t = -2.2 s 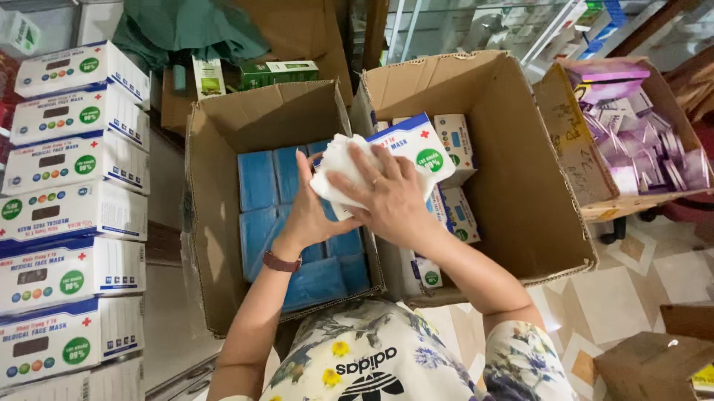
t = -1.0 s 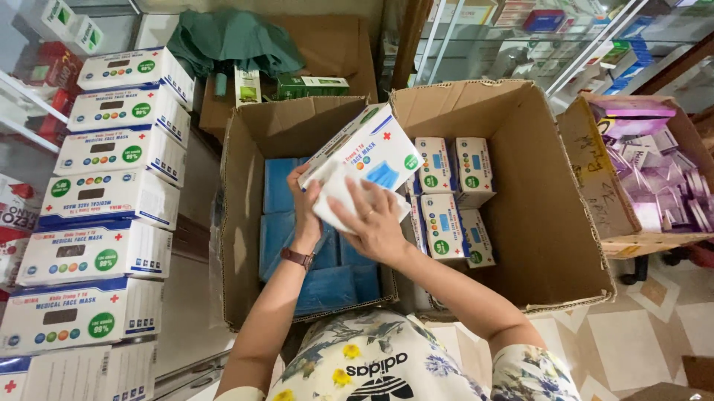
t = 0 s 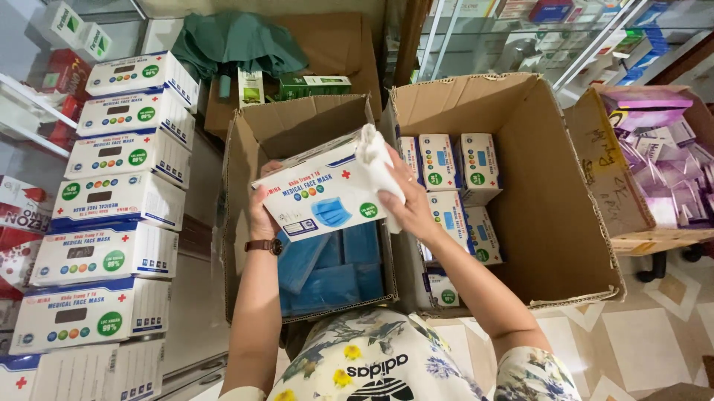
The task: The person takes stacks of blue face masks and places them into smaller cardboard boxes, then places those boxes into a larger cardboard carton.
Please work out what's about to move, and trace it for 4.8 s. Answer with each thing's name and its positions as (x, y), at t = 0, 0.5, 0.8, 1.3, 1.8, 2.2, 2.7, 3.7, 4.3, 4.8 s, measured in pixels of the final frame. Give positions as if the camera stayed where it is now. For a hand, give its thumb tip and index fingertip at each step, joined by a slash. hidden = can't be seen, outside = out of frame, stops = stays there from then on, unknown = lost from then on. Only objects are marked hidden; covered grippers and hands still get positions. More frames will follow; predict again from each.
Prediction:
white folded cloth: (379, 169) (380, 184) (337, 242) (408, 165) (397, 183) (412, 167) (357, 237) (379, 204) (377, 204) (359, 252)
white and blue face mask box: (324, 192) (324, 191) (335, 191) (349, 209) (359, 230) (344, 206) (277, 189) (341, 209) (348, 223) (316, 211)
left hand: (261, 189)/(278, 166) (262, 175)/(272, 154) (268, 170)/(323, 165) (328, 213)/(335, 175) (337, 246)/(351, 189) (322, 211)/(326, 180) (265, 176)/(265, 170) (313, 179)/(311, 182) (322, 212)/(313, 186) (275, 206)/(262, 199)
right hand: (382, 195)/(378, 163) (381, 201)/(381, 166) (344, 269)/(326, 248) (401, 174)/(408, 156) (408, 195)/(395, 187) (409, 168)/(411, 164) (357, 248)/(337, 224) (378, 194)/(377, 179) (374, 194)/(369, 181) (349, 254)/(337, 227)

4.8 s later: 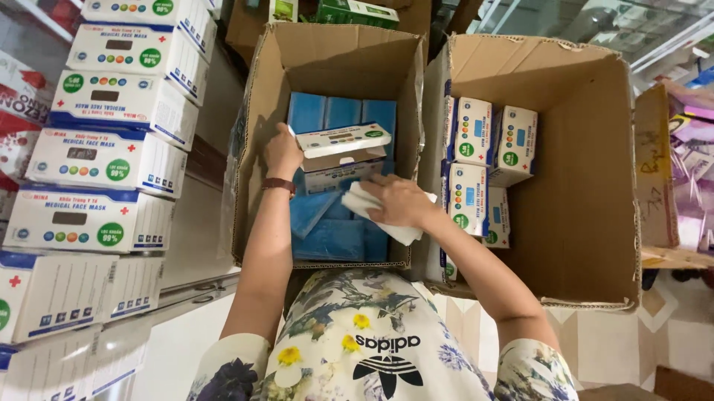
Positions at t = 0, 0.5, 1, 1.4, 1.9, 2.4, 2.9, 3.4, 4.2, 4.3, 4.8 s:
white folded cloth: (382, 214) (376, 194) (374, 209) (376, 208) (380, 200) (379, 199) (515, 185) (531, 265) (521, 269) (519, 267) (517, 249)
white and blue face mask box: (343, 159) (349, 152) (355, 147) (349, 145) (338, 146) (336, 135) (433, 82) (543, 168) (504, 181) (504, 181) (516, 176)
left hand: (298, 144)/(286, 133) (310, 143)/(304, 141) (330, 132)/(315, 125) (309, 149)/(316, 125) (293, 148)/(305, 128) (298, 138)/(300, 118) (358, 87)/(363, 48) (504, 143)/(540, 128) (455, 162)/(469, 153) (461, 157)/(473, 151) (414, 98)/(416, 86)
right hand: (370, 214)/(364, 182) (362, 198)/(352, 155) (360, 214)/(349, 182) (356, 207)/(349, 169) (368, 197)/(371, 157) (367, 192)/(370, 165) (487, 165)/(487, 116) (517, 235)/(533, 219) (504, 244)/(508, 220) (508, 243)/(510, 222) (504, 235)/(516, 203)

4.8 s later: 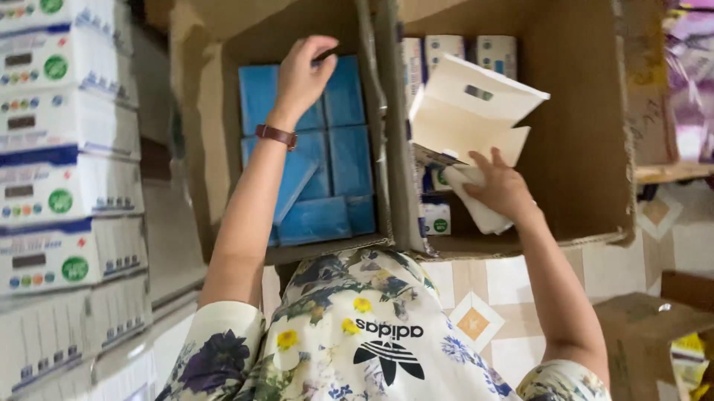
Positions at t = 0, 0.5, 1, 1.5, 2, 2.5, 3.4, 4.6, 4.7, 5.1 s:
white folded cloth: (480, 200) (426, 180) (458, 196) (508, 173) (366, 104) (333, 119) (318, 125) (310, 84) (305, 75) (297, 85)
white and blue face mask box: (469, 123) (452, 123) (457, 120) (480, 92) (281, 5) (256, 80) (254, 92) (244, 83) (240, 84) (193, 91)
wrapped pack of blue masks: (290, 180) (287, 188) (295, 194) (299, 186) (300, 186) (293, 190) (291, 196) (285, 195) stops
left hand: (334, 57)/(334, 42) (282, 166)/(271, 147) (295, 182)/(295, 164) (290, 186)/(290, 171) (291, 180)/(296, 170) (293, 178)/(296, 170) (291, 178)/(292, 168) (276, 129)/(277, 107) (274, 132)/(274, 113) (305, 206)/(294, 178)
right hand: (464, 188)/(473, 151) (430, 164)/(435, 141) (431, 189)/(445, 154) (478, 144)/(493, 132) (334, 66)/(333, 46) (290, 110)/(286, 103) (294, 120)/(278, 79) (288, 74)/(289, 30) (285, 67)/(288, 16) (286, 54)/(287, 29)

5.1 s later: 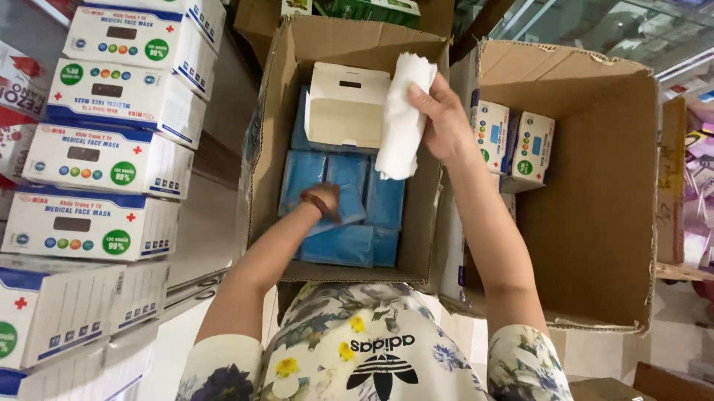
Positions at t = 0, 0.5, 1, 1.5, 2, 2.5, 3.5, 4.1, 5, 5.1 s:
white folded cloth: (404, 117) (404, 149) (355, 152) (312, 144) (306, 153) (364, 188) (325, 181) (312, 121) (344, 212) (345, 212)
wrapped pack of blue masks: (332, 212) (338, 199) (339, 154) (324, 139) (297, 125) (336, 126) (317, 147) (311, 164) (301, 133) (301, 111)
left hand: (342, 221)/(335, 192) (343, 206)/(342, 161) (312, 133)/(350, 122) (284, 156)/(320, 118) (269, 117)/(320, 104) (311, 128)/(316, 102) (289, 127)/(331, 116) (295, 138)/(328, 115) (288, 113)/(316, 119) (278, 98)/(302, 101)
right hand: (409, 90)/(409, 69) (422, 120)/(429, 101) (356, 147)/(367, 126) (284, 178)/(285, 135) (281, 180)/(301, 132) (361, 188)/(364, 171) (305, 204)/(318, 167) (288, 147)/(303, 100) (339, 223)/(345, 194) (339, 220)/(347, 193)

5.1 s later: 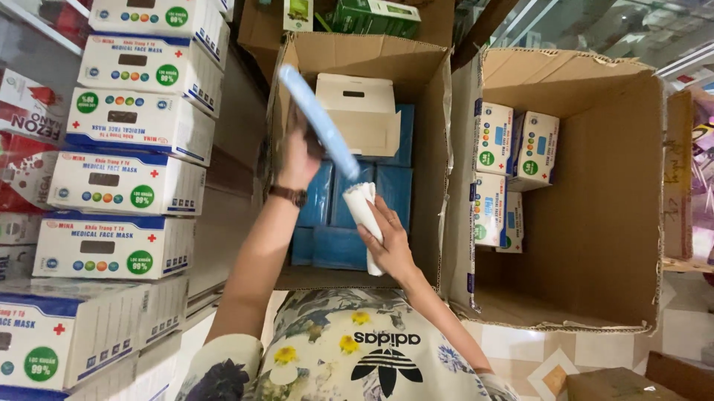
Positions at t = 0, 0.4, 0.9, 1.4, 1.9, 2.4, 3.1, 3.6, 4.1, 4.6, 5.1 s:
white folded cloth: (366, 221) (349, 230) (353, 225) (354, 219) (358, 215) (420, 206) (417, 211) (412, 199) (357, 183) (335, 159) (341, 173)
wrapped pack of blue masks: (319, 123) (367, 92) (365, 111) (361, 121) (360, 122) (346, 136) stops
wrapped pack of blue masks: (345, 248) (345, 248) (345, 248) (345, 248) (345, 248) (345, 248) (357, 252) (357, 167) (348, 163) (349, 165) (328, 153)
left hand: (294, 110)/(318, 111) (349, 98)/(339, 80) (364, 125)/(373, 118) (364, 130)/(365, 131) (373, 131)/(359, 123) (362, 156)/(359, 155) (353, 244)/(354, 236) (347, 166)/(351, 145) (329, 158)/(359, 148) (332, 154)/(369, 139) (304, 139)/(344, 128)
right hand: (361, 229)/(367, 202) (347, 245)/(345, 213) (351, 241)/(349, 209) (352, 237)/(352, 205) (355, 234)/(358, 202) (429, 207)/(424, 195) (428, 214)/(424, 197) (410, 204)/(419, 187) (333, 210)/(356, 177) (327, 188)/(319, 145) (317, 203)/(337, 159)

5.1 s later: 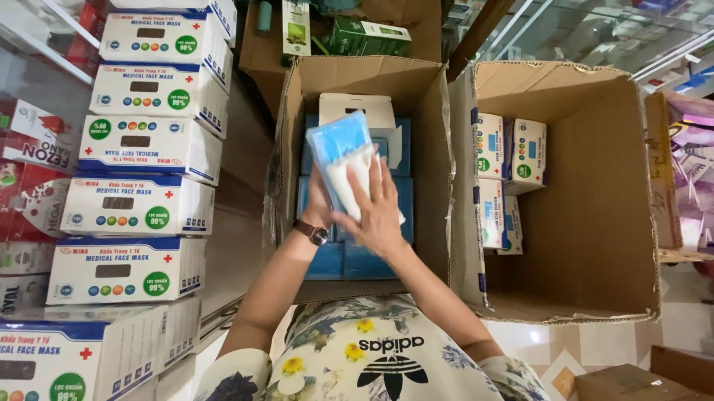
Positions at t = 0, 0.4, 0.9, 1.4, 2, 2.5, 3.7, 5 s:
white folded cloth: (355, 184) (373, 197) (389, 217) (367, 190) (338, 205) (369, 146) (444, 211) (441, 207)
wrapped pack of blue masks: (344, 165) (356, 168) (351, 163) (349, 162) (350, 172) (350, 187) (376, 129) (364, 142)
left hand: (317, 153)/(354, 140) (328, 154)/(358, 145) (332, 161)/(356, 155) (305, 152)/(348, 144) (339, 164)/(373, 155) (335, 159)/(365, 151) (352, 121)/(339, 107) (377, 153)/(367, 145)
right hand: (333, 214)/(351, 170) (356, 229)/(378, 178) (397, 200)/(375, 196) (360, 208)/(376, 178) (321, 232)/(314, 199) (354, 160)/(364, 127) (459, 215)/(452, 198) (457, 209)/(448, 196)

